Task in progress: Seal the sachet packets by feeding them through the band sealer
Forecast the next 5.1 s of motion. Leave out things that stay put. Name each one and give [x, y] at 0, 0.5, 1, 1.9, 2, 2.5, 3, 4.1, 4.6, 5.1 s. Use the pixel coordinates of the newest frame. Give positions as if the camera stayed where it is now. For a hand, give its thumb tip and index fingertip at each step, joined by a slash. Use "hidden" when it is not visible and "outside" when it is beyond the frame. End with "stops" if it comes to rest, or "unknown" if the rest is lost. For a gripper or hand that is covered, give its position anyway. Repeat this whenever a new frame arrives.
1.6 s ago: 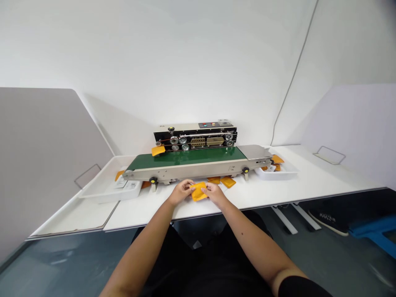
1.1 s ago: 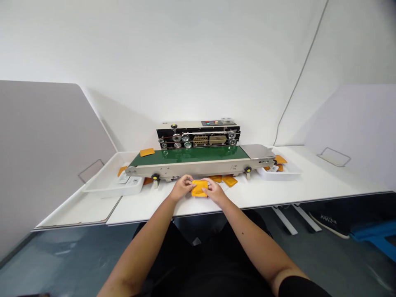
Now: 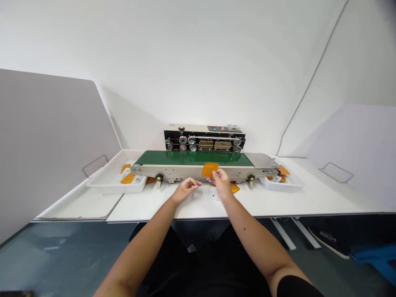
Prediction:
orange sachet: [210, 170] [244, 150] [227, 148] [218, 144] [218, 144] [218, 144] [218, 144] [218, 144] hidden hidden
white sachet: [213, 194] [213, 194] [213, 194] [217, 187] [220, 188] [210, 194] [208, 192] [236, 154] [236, 149] [157, 151]
left hand: [198, 187]/[194, 186] [197, 186]/[196, 186] [197, 186]/[196, 187] [201, 189]/[200, 189] [201, 190]/[200, 189] [209, 192]/[209, 191] [208, 187]/[204, 184] [207, 188]/[204, 185] stops
right hand: [214, 171]/[213, 172] [248, 150]/[251, 151] [236, 146]/[238, 149] [226, 191]/[223, 193] [229, 189]/[224, 190] [214, 186]/[213, 188] [215, 188]/[215, 189] [240, 159]/[240, 159] [238, 151]/[240, 151] [233, 176]/[231, 174]

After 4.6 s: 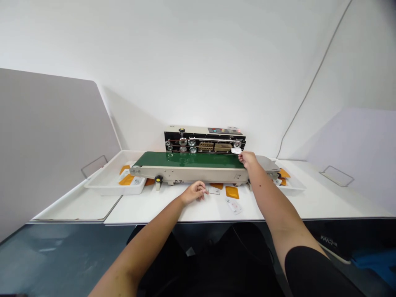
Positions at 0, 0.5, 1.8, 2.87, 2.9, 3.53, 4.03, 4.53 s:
white sachet: [236, 151] [157, 152] [157, 152] [157, 152] [157, 152] hidden hidden hidden
orange sachet: [232, 192] [232, 192] [208, 202] [207, 200] [207, 200] [221, 173] [239, 149] [245, 151]
right hand: [238, 153]/[240, 153] [233, 178]/[231, 176] [213, 192]/[211, 192] [214, 192]/[217, 193] [214, 193]/[217, 194] [225, 175]/[223, 175] [241, 151]/[242, 152] [247, 151]/[247, 152]

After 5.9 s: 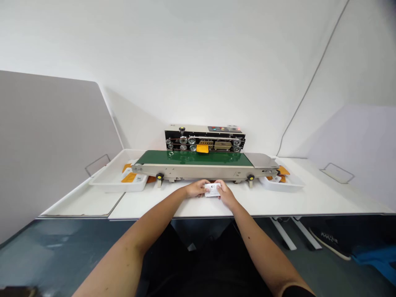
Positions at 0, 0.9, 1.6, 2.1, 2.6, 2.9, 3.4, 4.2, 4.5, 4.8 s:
white sachet: [212, 190] [216, 197] [235, 149] [211, 147] stops
white sachet: [213, 188] [213, 188] [213, 188] [213, 188] [211, 187] [210, 192] [214, 200] hidden hidden hidden
left hand: [210, 191]/[210, 187] [207, 190]/[206, 186] [206, 189]/[205, 186] [207, 188]/[205, 187] [207, 187]/[205, 187] [208, 187]/[206, 187] [209, 198]/[211, 191] [208, 189]/[208, 183] [200, 198]/[205, 185] [198, 191]/[200, 187]
right hand: [216, 187]/[215, 185] [220, 193]/[219, 191] [238, 151]/[240, 150] [223, 177]/[219, 174] [207, 193]/[212, 181] [208, 196]/[207, 187] [212, 206]/[208, 202] [211, 202]/[210, 201] [211, 201]/[213, 200] [210, 201]/[207, 192]

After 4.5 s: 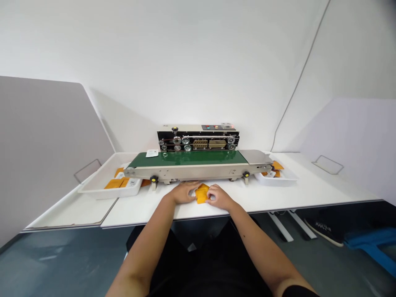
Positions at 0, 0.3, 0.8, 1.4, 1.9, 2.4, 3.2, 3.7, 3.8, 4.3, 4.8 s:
white sachet: [192, 193] [191, 189] [197, 191] [202, 188] [199, 193] [204, 174] [211, 146] stops
orange sachet: [202, 194] [202, 194] [206, 190] [202, 196] [202, 196] [202, 196] [202, 192] [201, 187] [200, 183] [203, 188] [206, 189]
left hand: [196, 199]/[201, 185] [193, 192]/[195, 188] [197, 190]/[197, 188] [198, 186]/[195, 182] [198, 189]/[194, 184] [197, 186]/[195, 180] [202, 203]/[207, 189] [201, 189]/[202, 185] [201, 187]/[200, 181] [200, 185]/[199, 182] [202, 191]/[204, 184]
right hand: [207, 202]/[209, 200] [207, 201]/[203, 193] [203, 193]/[201, 180] [205, 187]/[203, 183] [207, 191]/[202, 187] unknown

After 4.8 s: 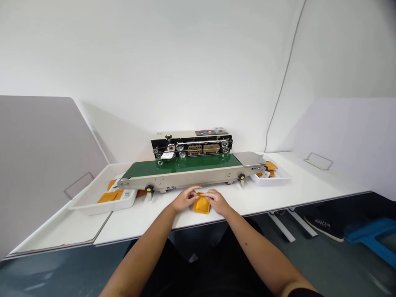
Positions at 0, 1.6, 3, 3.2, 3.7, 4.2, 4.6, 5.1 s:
orange sachet: [202, 195] hidden [182, 153] stops
orange sachet: [202, 205] [202, 205] [201, 198] [202, 198] [201, 191] [200, 185] [231, 148] [224, 150]
left hand: [199, 197]/[201, 189] [195, 193]/[193, 191] [200, 196]/[200, 191] [199, 193]/[198, 191] [197, 190]/[195, 188] [200, 197]/[199, 195] [198, 196]/[196, 197] [197, 194]/[194, 196]

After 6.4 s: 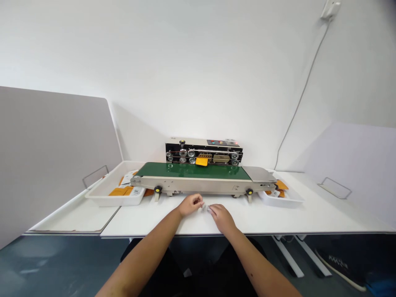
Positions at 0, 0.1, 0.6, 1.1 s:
white sachet: [207, 209] [208, 207] [210, 208] [207, 197]
left hand: [204, 204]/[202, 204] [206, 208]/[205, 203] [207, 206]/[208, 197] [205, 201]/[200, 197]
right hand: [212, 211]/[207, 209] [214, 208]/[209, 208] [215, 206]/[213, 203] [215, 205]/[214, 200]

